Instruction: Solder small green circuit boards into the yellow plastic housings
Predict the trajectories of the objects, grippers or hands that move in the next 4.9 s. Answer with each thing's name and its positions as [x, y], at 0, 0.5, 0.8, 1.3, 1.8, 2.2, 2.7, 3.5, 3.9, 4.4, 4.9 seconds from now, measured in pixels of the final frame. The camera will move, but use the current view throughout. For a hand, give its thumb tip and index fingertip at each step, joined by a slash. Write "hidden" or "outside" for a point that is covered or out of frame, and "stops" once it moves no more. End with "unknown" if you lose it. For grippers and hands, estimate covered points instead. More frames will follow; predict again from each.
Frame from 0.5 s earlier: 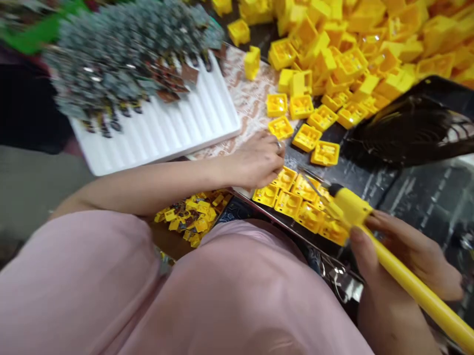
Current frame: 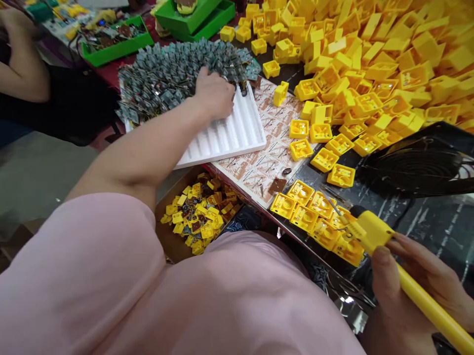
yellow soldering gun: hidden [387, 249] [381, 252] [363, 255] [354, 263] [348, 268] [339, 259] [357, 267] [357, 271] [362, 273] [340, 266]
small wired circuit board: hidden [282, 159] [337, 231] [315, 240] hidden hidden hidden hidden hidden hidden hidden
left hand: [233, 103]/[232, 103] [313, 146]/[278, 154] [352, 218]/[322, 229] [350, 231]/[322, 220] [272, 196]/[270, 198] [271, 197]/[268, 199] [270, 197]/[267, 200] [267, 195]/[266, 197] [268, 195]/[267, 198] [272, 199]/[267, 202] [265, 202]/[264, 203]

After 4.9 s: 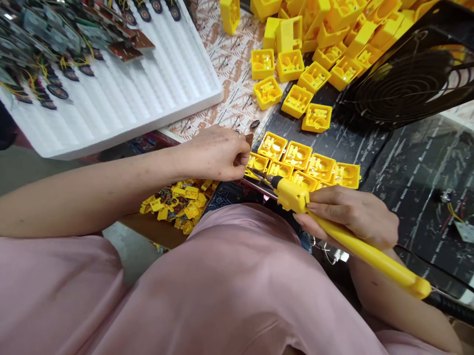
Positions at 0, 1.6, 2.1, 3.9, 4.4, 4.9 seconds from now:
yellow soldering gun: [315, 215] hidden [432, 177] hidden [410, 243] [344, 227]
small wired circuit board: hidden outside [302, 125] [239, 172] [252, 178] hidden
left hand: [236, 166]/[235, 168] outside [300, 147]/[291, 144] [248, 158]/[253, 157] [264, 159]/[258, 161] [265, 160]/[258, 162]

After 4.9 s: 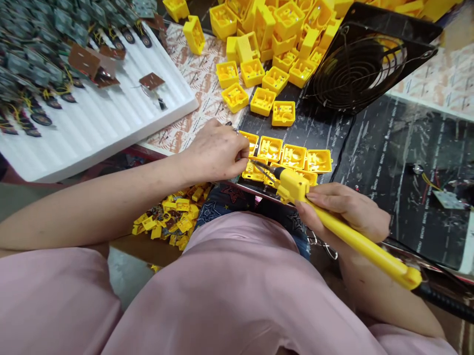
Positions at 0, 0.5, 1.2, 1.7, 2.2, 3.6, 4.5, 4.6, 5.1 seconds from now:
yellow soldering gun: [315, 205] [328, 205] [339, 207] [349, 205] [339, 208] [369, 191] [360, 180] [384, 185] [384, 186]
small wired circuit board: [151, 82] [151, 82] [151, 82] [151, 82] [151, 82] hidden [288, 180] [300, 173] [310, 161]
left hand: [241, 158]/[237, 162] [241, 158]/[236, 161] [242, 158]/[237, 160] [246, 158]/[238, 161] [243, 160]/[239, 165] [194, 96]/[207, 105] [315, 150]/[296, 169] [314, 116]/[304, 152] [333, 150]/[315, 148]
right hand: [289, 201]/[306, 207] [308, 201]/[318, 209] [308, 200]/[319, 205] [323, 199]/[350, 182] [318, 206]/[336, 185] [363, 185]/[373, 156] [297, 183]/[322, 169] [312, 179]/[350, 171] [308, 172]/[361, 170]

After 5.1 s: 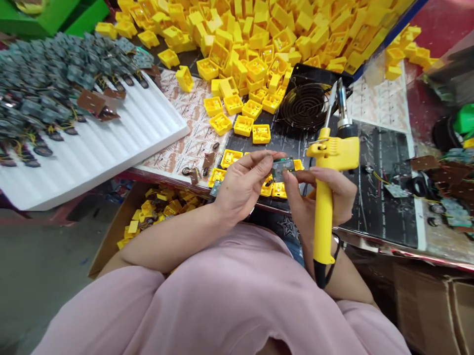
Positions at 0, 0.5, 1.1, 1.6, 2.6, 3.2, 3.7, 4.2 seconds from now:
yellow soldering gun: [327, 179] [358, 196] [304, 188] [306, 187] [312, 185] [308, 185] [331, 182] [322, 160]
left hand: [289, 158]/[280, 158] [230, 153]/[233, 157] [240, 154]/[239, 157] [239, 158]/[240, 160] [242, 158]/[244, 163] [242, 165]/[241, 166] [242, 163]/[240, 164] [241, 162]/[241, 159]
right hand: [281, 176]/[309, 169] [337, 211]/[366, 165] [286, 187]/[297, 178] unknown

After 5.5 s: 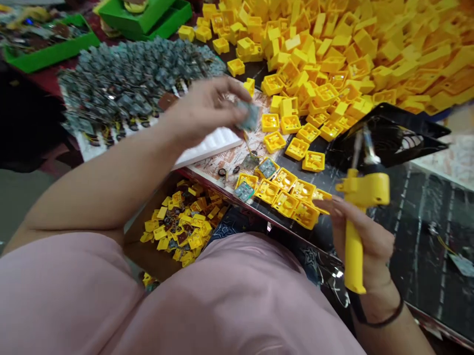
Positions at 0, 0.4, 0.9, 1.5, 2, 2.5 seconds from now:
yellow soldering gun: hidden [374, 218] [352, 222] [382, 264] [359, 260] [358, 259]
small wired circuit board: [248, 115] [314, 204] [314, 212] hidden hidden hidden
left hand: [267, 119]/[249, 106] [311, 192]/[314, 210] [341, 197]/[323, 203] [277, 191]/[271, 193] [275, 192]/[267, 195] [274, 192]/[266, 194]

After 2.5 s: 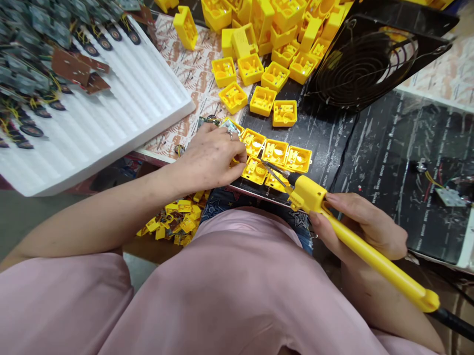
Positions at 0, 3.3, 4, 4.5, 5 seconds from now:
yellow soldering gun: [327, 217] [311, 224] [339, 229] hidden hidden
left hand: [241, 161]/[236, 165] [242, 163]/[235, 172] [243, 162]/[233, 171] [245, 163]/[234, 171] [237, 130]/[239, 130]
right hand: [306, 212]/[328, 193] [288, 221]/[305, 226] [305, 222]/[314, 228] unknown

